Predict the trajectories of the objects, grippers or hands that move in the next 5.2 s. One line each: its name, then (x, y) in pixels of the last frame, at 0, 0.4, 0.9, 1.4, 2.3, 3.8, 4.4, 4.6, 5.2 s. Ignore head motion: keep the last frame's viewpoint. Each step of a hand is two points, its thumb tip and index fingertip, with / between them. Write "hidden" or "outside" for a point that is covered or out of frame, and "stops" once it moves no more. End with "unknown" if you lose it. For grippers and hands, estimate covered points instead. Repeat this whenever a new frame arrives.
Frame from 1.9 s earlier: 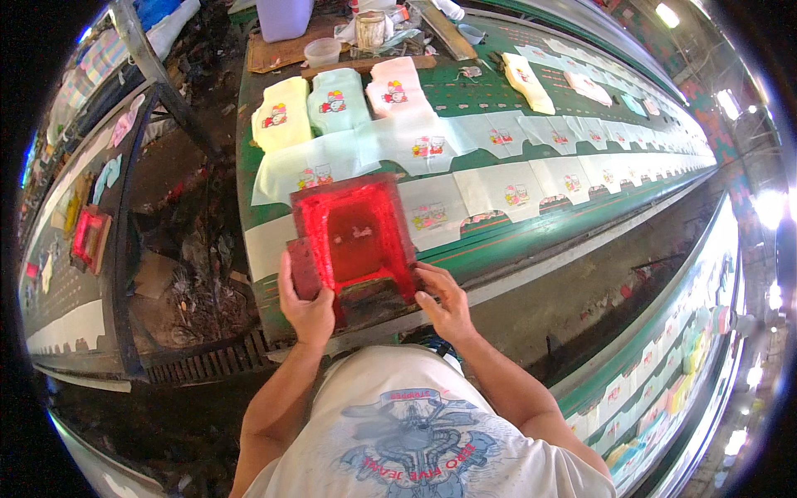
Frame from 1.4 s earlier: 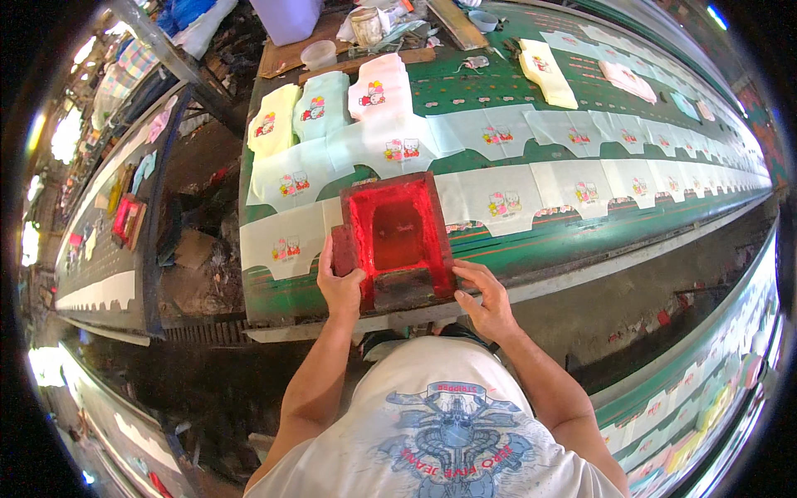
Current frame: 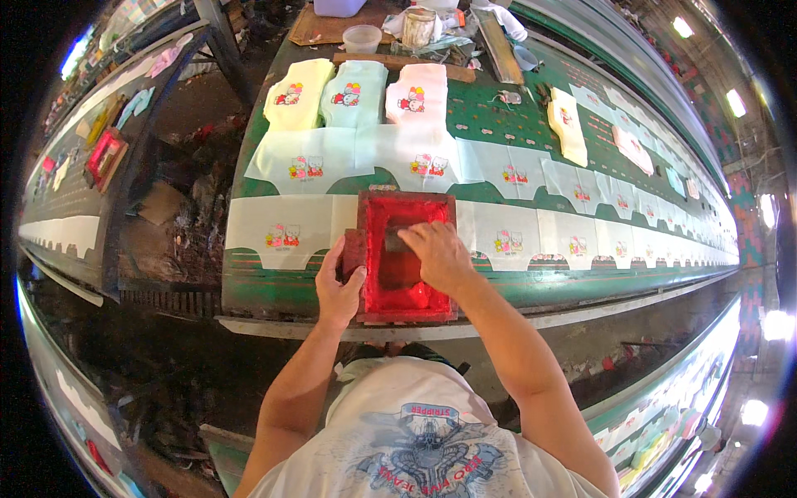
red-inked wooden printing screen: (405, 258) (405, 254) (413, 251) (410, 254) (501, 259) (506, 256) (498, 248) (495, 249) (492, 251)
small dark squeegee: (405, 239) (403, 305) (405, 306) (404, 308) (498, 300) (506, 250) (506, 295) (514, 298) (511, 303)
left hand: (362, 268)/(343, 238) (367, 270)/(342, 236) (370, 281)/(344, 242) (365, 281)/(338, 244) (467, 273)/(447, 236) (470, 264)/(455, 240) (453, 253)/(449, 234) (444, 252)/(441, 235) (440, 254)/(436, 234)
right hand: (423, 253)/(405, 233) (414, 319)/(399, 298) (408, 305)/(431, 261) (428, 307)/(441, 269) (537, 307)/(539, 287) (523, 261)/(508, 244) (519, 322)/(514, 300) (538, 311)/(539, 294) (561, 285)/(562, 281)

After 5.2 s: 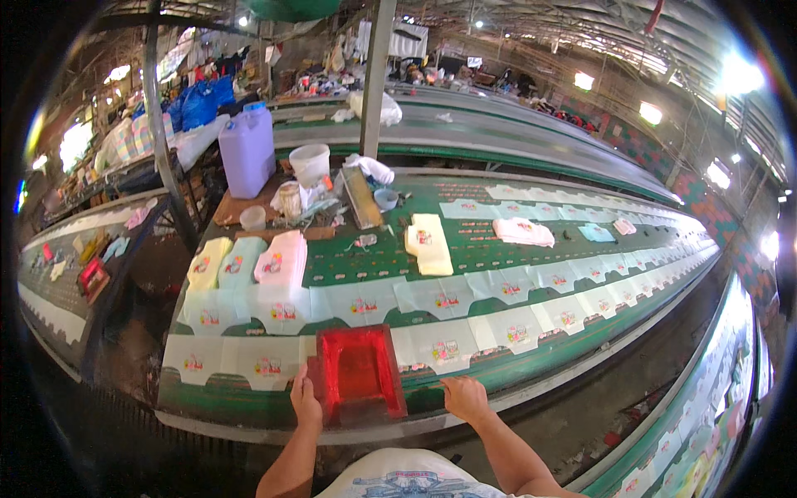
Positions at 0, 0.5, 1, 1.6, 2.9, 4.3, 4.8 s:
red-inked wooden printing screen: (359, 375) (356, 374) (359, 375) (360, 378) (445, 368) (450, 361) (463, 356)
small dark squeegee: (365, 412) (365, 412) (365, 412) (365, 412) (463, 396) (461, 393) (472, 389)
left hand: (306, 379)/(303, 365) (323, 385)/(302, 360) (324, 384)/(304, 360) (325, 392)/(305, 363) (419, 387)/(394, 360) (424, 379)/(398, 357) (436, 376)/(412, 348)
right hand: (443, 391)/(445, 388) (423, 407)/(436, 402) (418, 408)/(433, 398) (421, 411)/(428, 395) (477, 409)/(467, 391) (470, 402)/(455, 390) (503, 385)/(502, 370)

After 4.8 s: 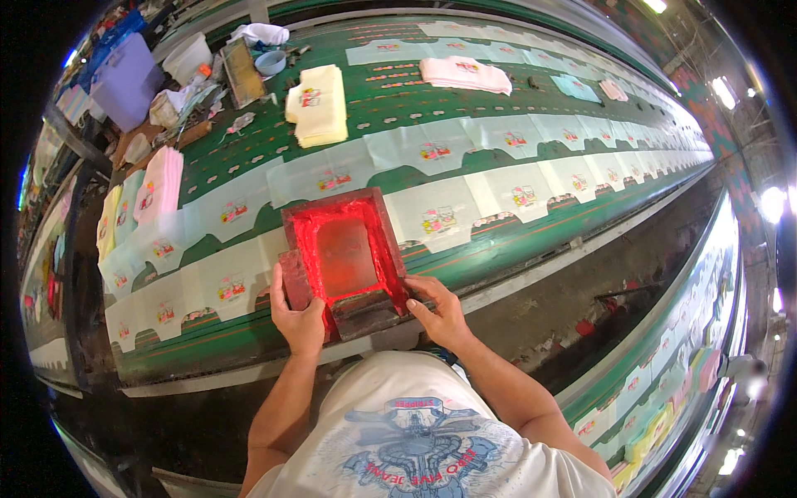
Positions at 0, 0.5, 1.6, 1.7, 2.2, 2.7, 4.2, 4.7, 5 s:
red-inked wooden printing screen: (347, 264) (440, 237) (433, 240) (426, 240) (426, 231) (445, 234) (516, 210) stops
small dark squeegee: (362, 312) (453, 282) (427, 205) (417, 213) (439, 282) (454, 281) (537, 244) (528, 199) (523, 189)
left hand: (317, 294)/(279, 262) (406, 267)/(370, 236) (396, 258)/(373, 236) (390, 259)/(365, 238) (393, 256)/(368, 235) (409, 264)/(374, 231) (499, 232)/(468, 207) stops
right hand: (408, 305)/(407, 281) (496, 280)/(493, 259) (442, 213)/(426, 204) (433, 220)/(420, 209) (455, 290)/(443, 275) (491, 272)/(491, 249) (553, 249)/(540, 236) (540, 201)/(526, 196) (535, 196)/(520, 185)

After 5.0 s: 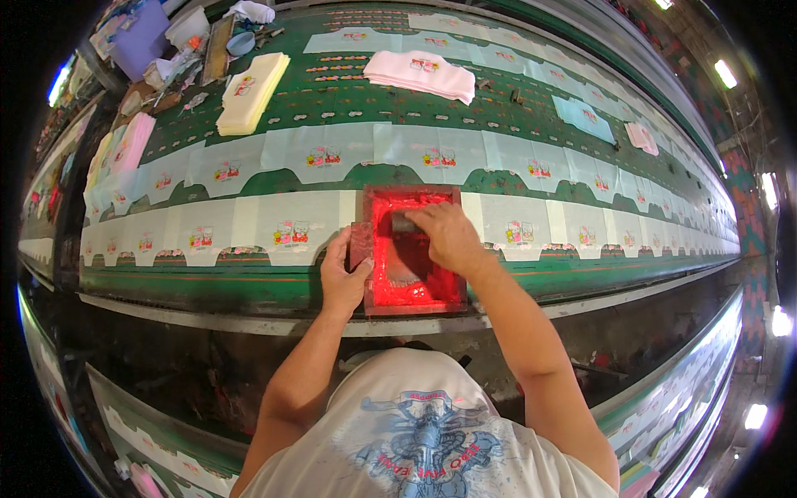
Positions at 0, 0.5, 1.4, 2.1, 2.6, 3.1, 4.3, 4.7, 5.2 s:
red-inked wooden printing screen: (413, 249) (411, 247) (501, 247) (503, 245) (505, 244) (515, 247) (521, 248) (530, 246) (584, 249)
small dark squeegee: (412, 223) (411, 300) (500, 292) (536, 296) (517, 292) (522, 216) (523, 291) (529, 289) (583, 284)
left hand: (369, 261)/(350, 227) (367, 260)/(349, 228) (467, 262)/(442, 222) (478, 266)/(453, 225) (476, 266)/(452, 227) (484, 263)/(461, 231) (488, 263)/(463, 228) (502, 264)/(483, 222) (558, 265)/(543, 230)
right hand: (432, 235)/(413, 216) (423, 319)/(407, 294) (532, 297)/(534, 280) (553, 304)/(554, 286) (526, 294)/(520, 285) (531, 227)/(520, 213) (522, 318)/(524, 288) (558, 291)/(561, 269) (605, 293)/(606, 274)

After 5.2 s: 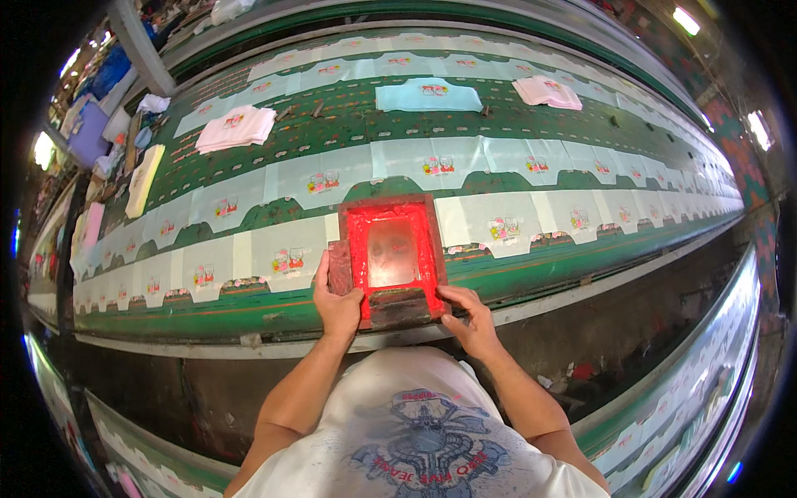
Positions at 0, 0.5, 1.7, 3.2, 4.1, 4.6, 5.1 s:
small dark squeegee: (398, 308) (405, 305) (399, 263) (419, 275) (392, 249) (399, 255) (404, 305)
left hand: (358, 287)/(327, 249) (363, 289)/(332, 250) (356, 264)/(334, 238) (373, 266)/(356, 231) (357, 265)/(332, 241) (362, 269)/(341, 243) (366, 272)/(342, 244)
right hand: (443, 316)/(441, 289) (458, 310)/(451, 289) (423, 263)/(399, 251) (435, 283)/(415, 268) (408, 256)/(386, 252) (416, 260)/(392, 244) (419, 319)/(401, 298)

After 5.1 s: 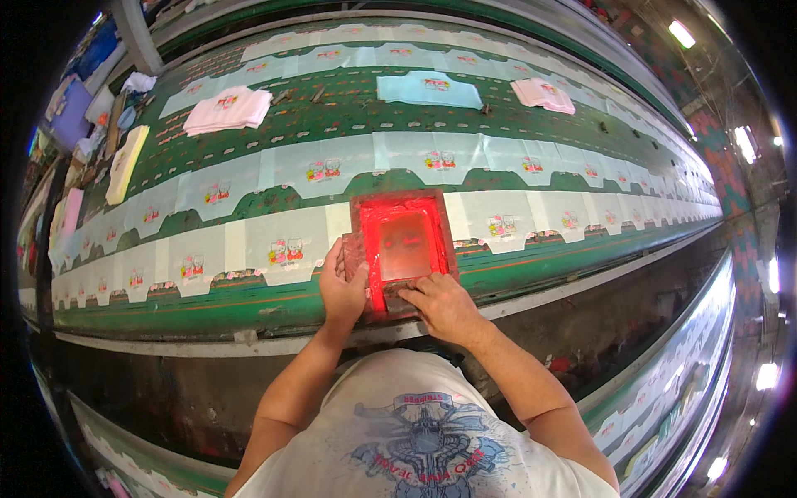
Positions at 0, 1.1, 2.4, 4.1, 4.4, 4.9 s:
red-inked wooden printing screen: (403, 254) (500, 243) (498, 243) (563, 239) (570, 237) (561, 234)
small dark squeegee: (407, 300) (504, 285) (504, 232) (569, 274) (574, 269) (579, 267)
left hand: (367, 266)/(342, 237) (471, 265)/(445, 229) (476, 268)/(445, 232) (543, 258)/(525, 227) (549, 255)/(529, 224) (549, 253)/(528, 222)
right hand: (422, 314)/(405, 293) (533, 282)/(533, 262) (519, 238)/(507, 228) (585, 272)/(584, 255) (596, 270)/(595, 255) (585, 278)/(581, 263)

